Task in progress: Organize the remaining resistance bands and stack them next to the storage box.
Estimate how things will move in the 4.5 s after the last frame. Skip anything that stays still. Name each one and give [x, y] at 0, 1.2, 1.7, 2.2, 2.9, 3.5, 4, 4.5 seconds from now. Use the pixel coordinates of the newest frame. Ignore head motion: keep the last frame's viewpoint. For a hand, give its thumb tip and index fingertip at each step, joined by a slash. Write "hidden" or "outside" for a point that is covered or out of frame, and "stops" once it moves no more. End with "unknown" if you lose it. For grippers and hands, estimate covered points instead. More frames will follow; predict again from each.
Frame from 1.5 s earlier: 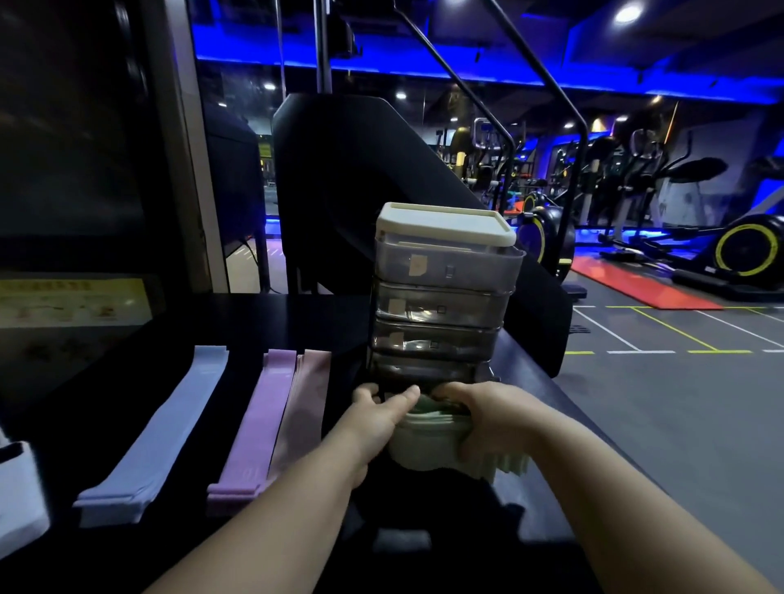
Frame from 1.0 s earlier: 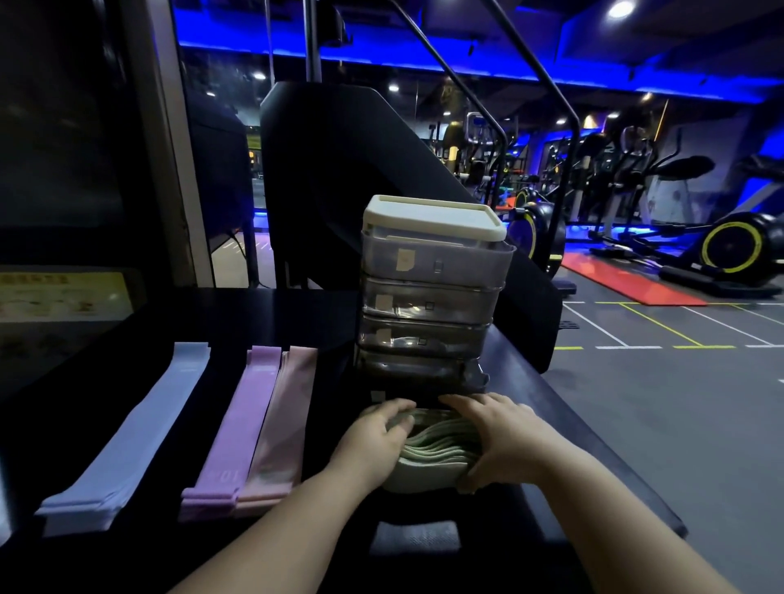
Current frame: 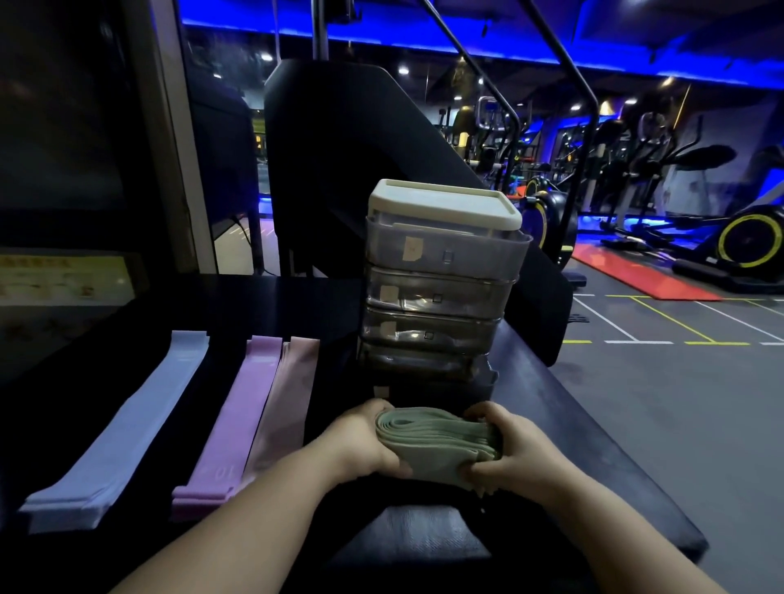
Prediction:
bundle of green resistance bands: [437, 443] [427, 350] [424, 357] [424, 361] [417, 368] [419, 373] stops
left hand: [404, 482]/[400, 428] [406, 376]/[384, 327] [404, 378]/[379, 327] [407, 377]/[382, 337] [404, 365]/[374, 351] [401, 360]/[379, 353] [394, 358]/[372, 340] [387, 401]/[385, 352]
right hand: [468, 476]/[463, 426] [447, 372]/[461, 333] [449, 377]/[458, 334] [444, 381]/[454, 334] [431, 376]/[435, 350] [448, 366]/[451, 356] [448, 369]/[448, 370] [449, 405]/[460, 360]

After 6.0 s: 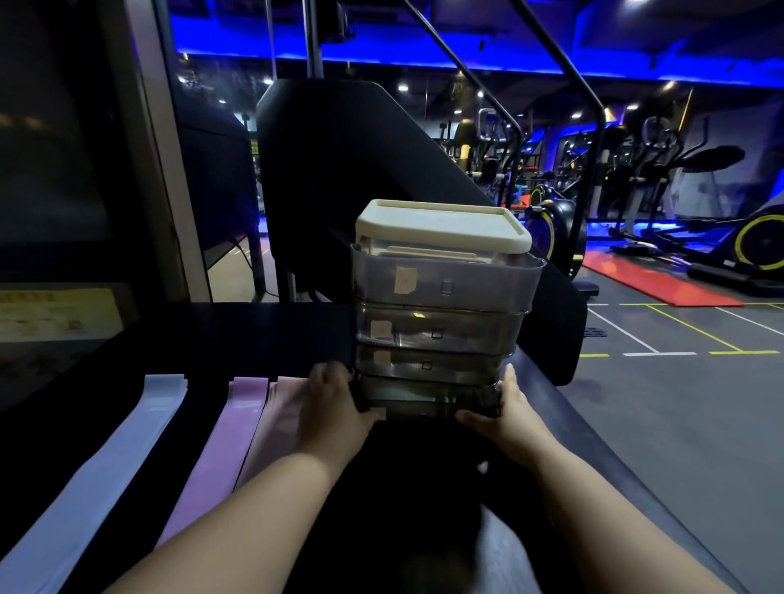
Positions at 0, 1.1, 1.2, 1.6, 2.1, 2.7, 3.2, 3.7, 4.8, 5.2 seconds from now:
clear plastic drawer with label: [428, 365] [428, 365] [428, 365] [428, 365] [435, 384] [432, 401] [434, 393] stops
left hand: [379, 409]/[349, 373] [388, 392]/[368, 364] [388, 389]/[364, 362] [395, 382]/[366, 343] [406, 387]/[360, 368] [395, 397]/[348, 376] [346, 413]/[313, 396] [138, 447]/[128, 431] [86, 464]/[85, 485] [89, 453]/[73, 465]
right hand: [454, 416]/[507, 358] [469, 408]/[476, 374] [467, 405]/[478, 372] [464, 395]/[488, 354] [484, 387]/[496, 386] [478, 409]/[507, 386] [393, 423]/[413, 420] [185, 446]/[201, 436] [129, 459]/[138, 459] [122, 450]/[164, 426]

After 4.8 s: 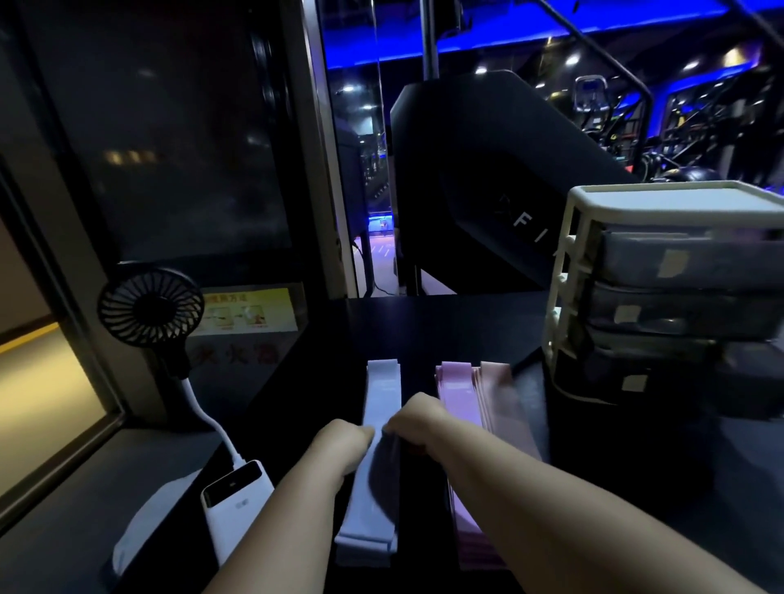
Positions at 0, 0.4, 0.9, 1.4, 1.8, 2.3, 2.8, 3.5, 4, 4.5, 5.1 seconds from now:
bundle of light blue resistance bands: [377, 451] [378, 448] [400, 395] [544, 363] [675, 442] [724, 497] [755, 503] [749, 398] [709, 338] [700, 344] [688, 351]
left hand: [371, 427]/[363, 445] [371, 419]/[365, 427] [390, 341]/[373, 339] [505, 304]/[501, 290] [668, 403]/[618, 393] [700, 467]/[673, 433] [731, 545]/[669, 440] [710, 432]/[670, 370] [658, 362]/[632, 312] [641, 365]/[602, 323] [640, 352]/[615, 321]
right hand: [388, 426]/[398, 427] [386, 419]/[401, 402] [414, 344]/[413, 344] [539, 419]/[530, 365] [720, 506]/[691, 427] outside/[738, 471] outside/[774, 470] outside [750, 364]/outside [739, 370]/[774, 333] [721, 363]/[728, 338]

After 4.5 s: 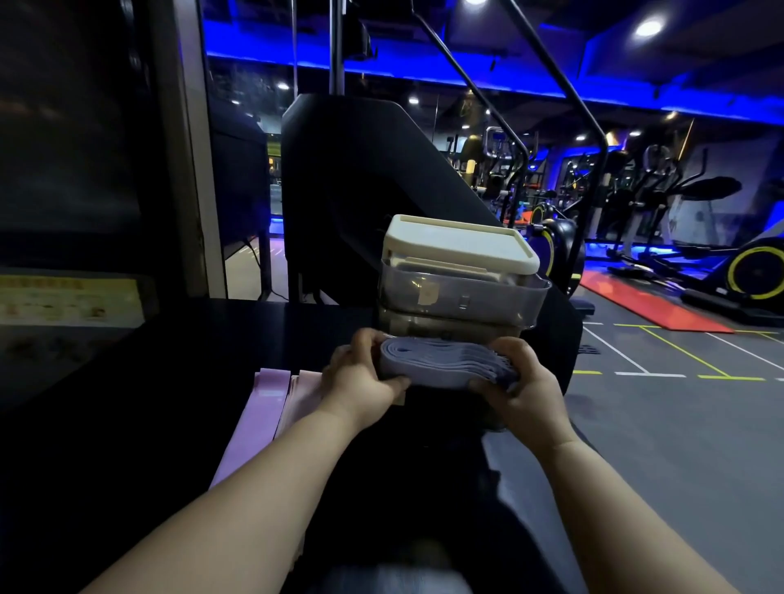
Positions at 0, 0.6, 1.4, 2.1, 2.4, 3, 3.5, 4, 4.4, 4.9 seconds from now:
bundle of light blue resistance bands: [446, 363] [442, 369] [439, 380] [443, 380] [442, 375] [441, 365] [438, 359] hidden hidden hidden
clear plastic drawer with label: [446, 404] [446, 404] [444, 400] [446, 398] [446, 392] [444, 379] [440, 367] [440, 365] [440, 364] [437, 372]
left hand: [404, 379]/[383, 339] [405, 367]/[397, 338] [417, 374]/[376, 333] [401, 357]/[372, 335] [402, 353]/[380, 335] [407, 387]/[384, 319] [417, 365]/[396, 330] [404, 356]/[379, 327] [411, 358]/[381, 316] [422, 338]/[398, 318]
right hand: [474, 386]/[488, 356] [464, 380]/[473, 359] [478, 379]/[497, 361] [467, 401]/[504, 352] [474, 397]/[504, 349] [471, 382]/[488, 342] [465, 368]/[491, 343] [463, 363]/[494, 346] [466, 364]/[495, 344] [470, 364]/[503, 339]

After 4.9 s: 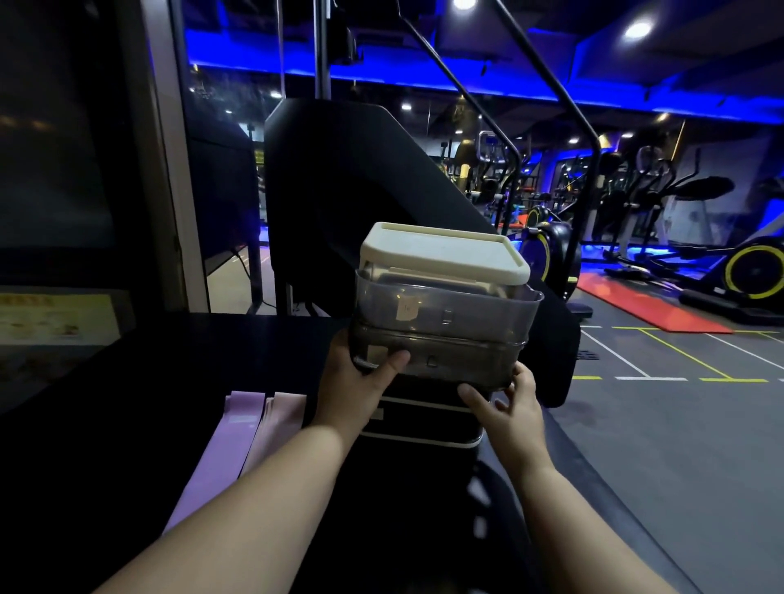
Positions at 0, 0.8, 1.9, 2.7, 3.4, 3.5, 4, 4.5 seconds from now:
bundle of pink resistance bands: [277, 429] [277, 429] [277, 429] [277, 429] [277, 429] [277, 429] [240, 517] [236, 519]
left hand: [403, 357]/[375, 336] [377, 296]/[347, 309] [246, 441]/[225, 446] [192, 497]/[171, 513] [199, 506]/[178, 470] [210, 491]/[214, 443] [236, 512]/[253, 459] [226, 515]/[248, 461]
right hand: [456, 386]/[492, 356] [517, 319]/[533, 337] [301, 451]/[307, 461] [214, 501]/[228, 474] [246, 477]/[269, 460] [273, 468]/[281, 470] [262, 476]/[275, 470] [262, 467]/[266, 476]

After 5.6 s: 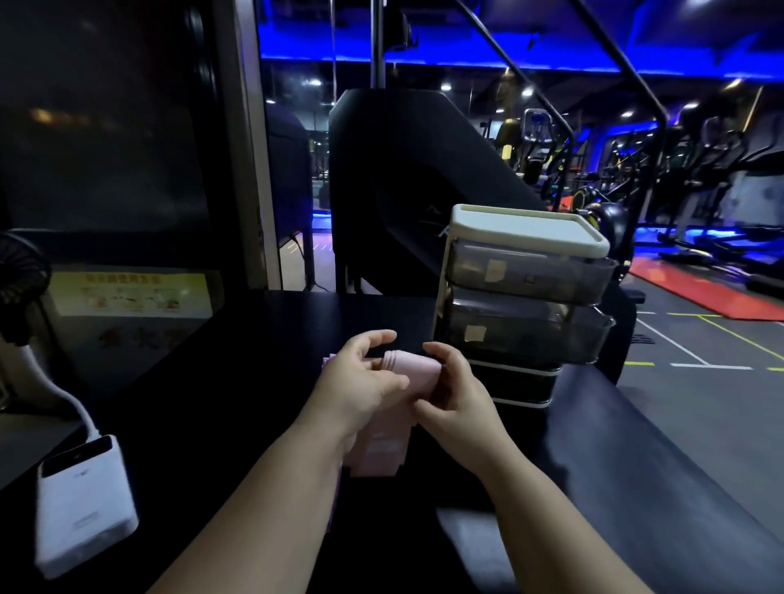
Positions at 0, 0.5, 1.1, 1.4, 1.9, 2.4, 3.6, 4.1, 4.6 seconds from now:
bundle of pink resistance bands: [394, 407] [454, 402] [505, 441] [504, 464] [512, 471] [526, 365] [523, 306] [517, 320] [515, 321]
left hand: [403, 383]/[398, 333] [435, 377]/[446, 325] [489, 459]/[485, 432] [476, 469]/[472, 444] [483, 479]/[480, 438] [485, 371]/[485, 338] [480, 300]/[484, 282] [476, 303]/[481, 295] [491, 331]/[456, 285]
right hand: [413, 406]/[418, 347] [454, 455]/[453, 410] [536, 457]/[529, 414] [549, 486]/[521, 428] [555, 491]/[537, 448] [570, 388]/[576, 351] [559, 314]/[555, 288] [564, 311]/[549, 309] [560, 314]/[567, 309]

